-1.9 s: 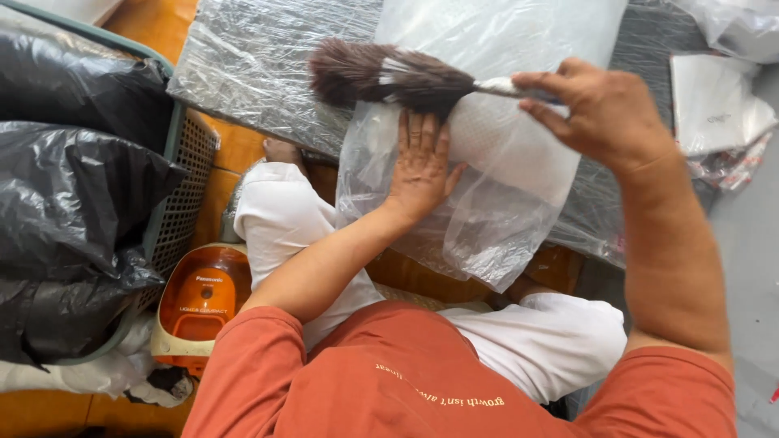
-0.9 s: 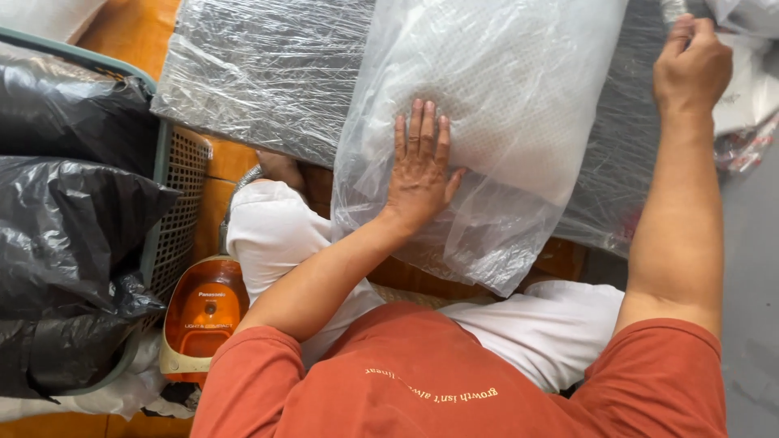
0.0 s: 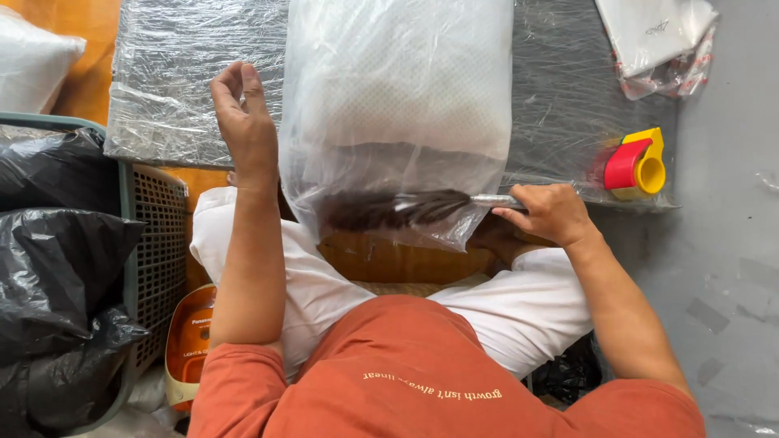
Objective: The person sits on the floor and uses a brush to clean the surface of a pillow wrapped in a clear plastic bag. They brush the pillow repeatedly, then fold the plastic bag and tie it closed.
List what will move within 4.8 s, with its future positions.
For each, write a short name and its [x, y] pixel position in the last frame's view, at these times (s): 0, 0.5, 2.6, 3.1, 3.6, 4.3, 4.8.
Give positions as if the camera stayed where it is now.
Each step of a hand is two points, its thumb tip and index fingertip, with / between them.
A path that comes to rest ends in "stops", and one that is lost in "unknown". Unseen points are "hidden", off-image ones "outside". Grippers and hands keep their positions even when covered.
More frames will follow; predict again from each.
feather duster: [436, 206] [436, 132] [535, 100] stops
clear plastic bag with white pillow: [399, 103] [399, 103] hidden [413, 132] [413, 137] stops
left hand: [246, 68]/[243, 63] [252, 39]/[249, 45] unknown
right hand: [498, 206]/[531, 202] [501, 191]/[522, 186] [515, 105]/[554, 87] [438, 188]/[429, 162] [487, 165]/[488, 149] [503, 159]/[510, 143] [458, 197]/[457, 188]

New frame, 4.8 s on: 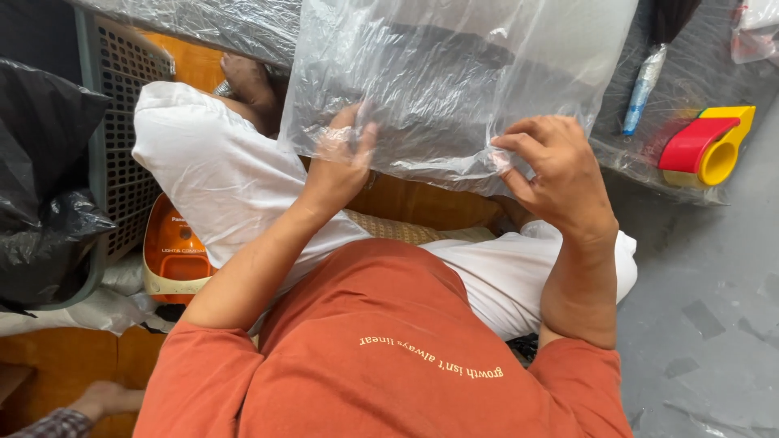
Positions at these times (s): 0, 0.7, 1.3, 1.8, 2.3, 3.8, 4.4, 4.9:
clear plastic bag with white pillow: [456, 67] [449, 84] [452, 67] [453, 64] [462, 79] [475, 63] stops
grey vacuum hose with nozzle: hidden hidden hidden hidden [458, 216] [452, 171] [456, 171] [454, 165]
left hand: [370, 126]/[369, 110] [372, 166]/[373, 104] [397, 182]/[379, 159] [359, 133]/[372, 101] [346, 49]/[317, 60] [395, 109]/[404, 110] [373, 90]/[379, 77] [379, 82]/[381, 69]
right hand: [498, 154]/[499, 142] [647, 101]/[630, 113] [521, 164]/[544, 167] [479, 196]/[507, 183] [468, 240]/[476, 233] [410, 139]/[429, 140] [417, 135]/[434, 137] [420, 136]/[431, 137]

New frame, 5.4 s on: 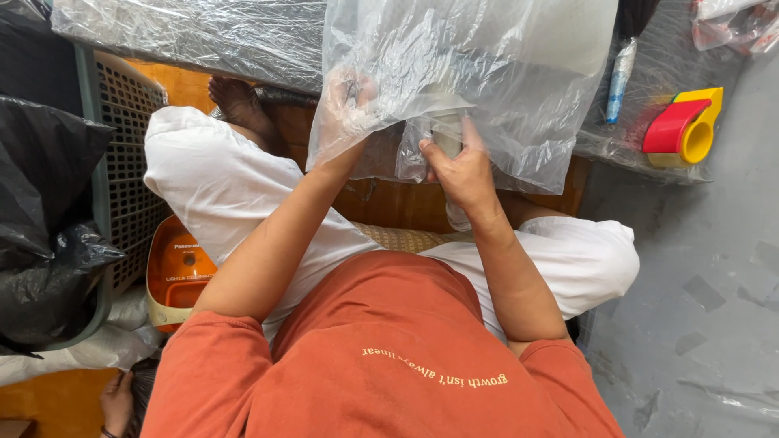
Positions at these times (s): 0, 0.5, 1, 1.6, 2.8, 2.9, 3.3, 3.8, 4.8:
grey vacuum hose with nozzle: [450, 152] [435, 173] [411, 160] [413, 159] [412, 165] [412, 164] [410, 166] [400, 173] [380, 179]
left hand: [384, 94]/[380, 84] [381, 92]/[374, 84] [377, 98]/[364, 94] [381, 99]/[367, 108] [372, 109]/[374, 90] [375, 110]/[374, 92] [386, 113]/[374, 92] [384, 125]/[375, 103] [390, 112]/[377, 103]
right hand: [417, 143]/[432, 142] [429, 176]/[433, 161] [398, 173]/[403, 129] [394, 158]/[411, 123] [392, 139]/[407, 134] [398, 136]/[411, 131] [397, 135]/[407, 120] [403, 130]/[414, 112] [421, 117]/[432, 100]

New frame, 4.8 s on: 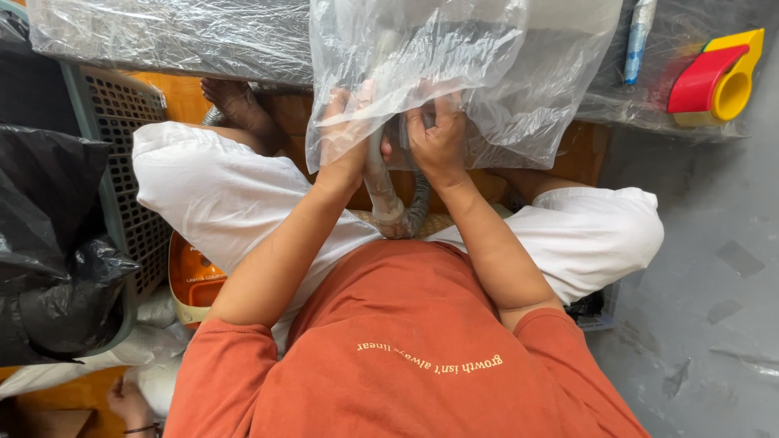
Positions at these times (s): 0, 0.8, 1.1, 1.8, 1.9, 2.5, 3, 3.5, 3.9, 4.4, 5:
clear plastic bag with white pillow: [460, 55] [461, 48] [457, 44] [459, 48] [459, 48] [460, 44] [460, 28] [464, 20] [468, 14] [465, 9] [459, 23]
grey vacuum hose with nozzle: [376, 170] [380, 166] [376, 169] [374, 170] [374, 170] [375, 168] [388, 162] [386, 166] [387, 155] [388, 147] [418, 189]
left hand: [378, 98]/[365, 89] [390, 89]/[382, 102] [387, 91]/[375, 91] [378, 84]/[382, 91] [379, 78]/[383, 85] [362, 85]/[369, 67] [364, 124]/[353, 102] [370, 85]/[300, 47] [369, 74]/[354, 74] [374, 86]/[349, 79] [450, 119]/[433, 93]
right hand: [414, 100]/[424, 79] [415, 96]/[430, 85] [412, 104]/[429, 89] [410, 97]/[414, 107] [409, 99]/[410, 119] [407, 74]/[375, 84] [388, 72]/[368, 69] [377, 60]/[358, 60] [385, 43]/[368, 61] [390, 51]/[377, 69] [398, 61]/[376, 66]

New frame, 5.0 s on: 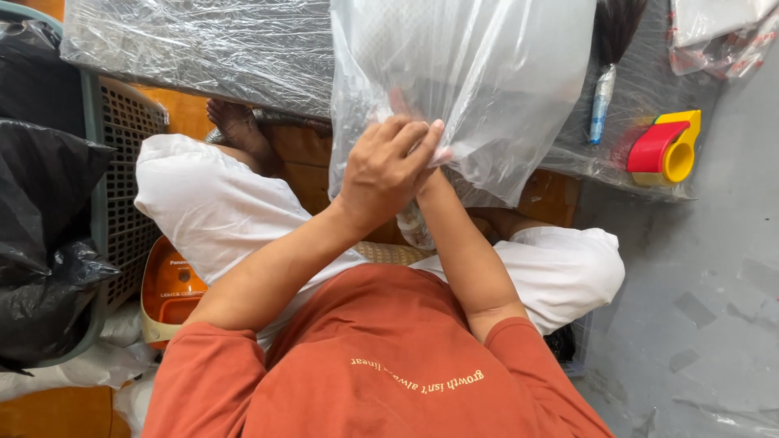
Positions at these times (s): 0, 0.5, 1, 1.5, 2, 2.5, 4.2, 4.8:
clear plastic bag with white pillow: [460, 73] [464, 85] [472, 84] [476, 88] [476, 89] [475, 90] [473, 83] [482, 84]
grey vacuum hose with nozzle: [409, 217] [391, 161] [402, 177] [393, 165] [393, 167] [396, 186] [401, 155] [402, 155]
left hand: [449, 148]/[436, 125] [386, 68]/[318, 35] [393, 120]/[358, 109] [391, 141]/[378, 107] [406, 148]/[367, 102] [399, 141]/[389, 107] [378, 139]/[362, 124] [406, 90]/[406, 103]
right hand: [402, 100]/[380, 103] [403, 79]/[377, 117] [398, 92]/[384, 95] [395, 92]/[384, 94] [393, 106]/[389, 98] [411, 122]/[416, 96] [420, 88]/[404, 86] [415, 82]/[410, 76]

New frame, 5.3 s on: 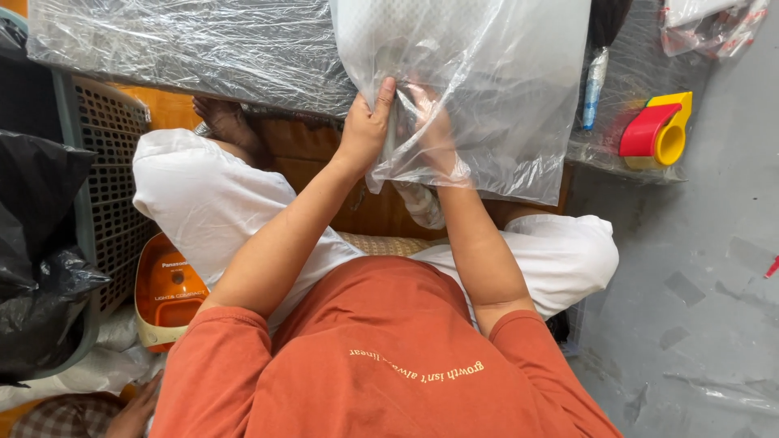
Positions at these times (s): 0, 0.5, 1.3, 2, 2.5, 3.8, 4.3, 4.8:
clear plastic bag with white pillow: [465, 75] [462, 76] [462, 70] [457, 64] [458, 67] [452, 69] [457, 70] [451, 61]
grey vacuum hose with nozzle: [392, 158] [393, 162] [399, 157] [398, 157] [399, 157] [409, 165] [419, 169] [411, 148]
left hand: [392, 80]/[400, 92] [396, 79]/[395, 115] [395, 76]/[398, 109] [398, 77]/[397, 100] [397, 73]/[399, 98] [422, 113]/[408, 80] [426, 112]/[407, 83] [464, 104]/[412, 78]
right hand: [412, 79]/[397, 76] [442, 97]/[452, 92] [492, 122]/[498, 111] [526, 59]/[528, 61] [476, 159]/[512, 118] [423, 130]/[422, 122] [487, 160]/[520, 147] [431, 147]/[422, 123]

